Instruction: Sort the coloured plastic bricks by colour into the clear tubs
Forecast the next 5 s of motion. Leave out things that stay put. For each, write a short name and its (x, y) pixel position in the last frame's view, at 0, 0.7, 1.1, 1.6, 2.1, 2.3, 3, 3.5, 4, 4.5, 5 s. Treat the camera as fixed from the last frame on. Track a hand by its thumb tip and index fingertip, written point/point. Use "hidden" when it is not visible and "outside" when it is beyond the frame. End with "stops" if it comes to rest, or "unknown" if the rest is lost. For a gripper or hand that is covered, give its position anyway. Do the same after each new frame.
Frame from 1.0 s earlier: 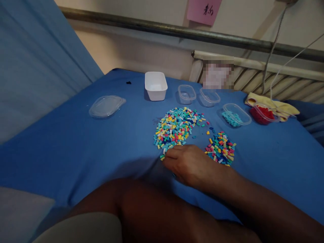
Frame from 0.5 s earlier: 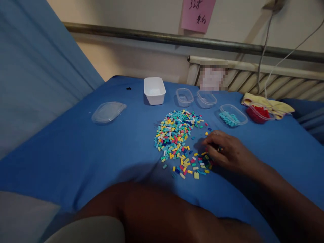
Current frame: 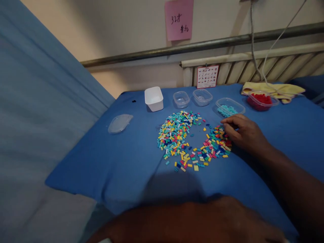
small light blue brick: hidden hidden hidden (197, 148) (217, 126) (228, 117) (218, 126) stops
pile of mixed coloured bricks: (174, 132) (174, 132) (174, 132) (174, 132) (174, 132) (174, 132) (179, 123) (177, 124) (176, 124) (174, 124) (174, 120)
left hand: outside (174, 159)/(175, 158) (175, 157)/(174, 155) (195, 150)/(194, 149) (190, 128)/(190, 125) (175, 138)/(173, 126) (186, 132)/(189, 122) (183, 149)/(185, 133) (191, 155)/(189, 134) (202, 144)/(196, 125) (198, 131)/(194, 117)
right hand: (225, 125)/(220, 124) (215, 136)/(208, 133) (208, 143)/(204, 143) (199, 153)/(194, 149) (215, 128)/(215, 126) (224, 121)/(225, 119) (218, 129)/(216, 127) (218, 130)/(214, 129) (217, 130)/(213, 129) (217, 130)/(212, 128) (219, 128)/(215, 127)

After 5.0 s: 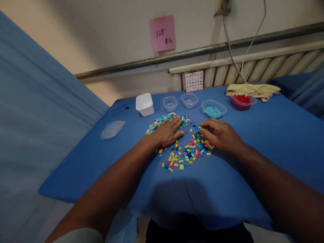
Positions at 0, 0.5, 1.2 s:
small light blue brick: (200, 128) (200, 130) (209, 121)
pile of mixed coloured bricks: (164, 124) (163, 128) (164, 133)
left hand: (185, 133)/(182, 121) (187, 153)/(184, 134) (244, 211)/(230, 197)
right hand: (202, 129)/(198, 128) (200, 132)/(198, 130) (210, 124)/(208, 122)

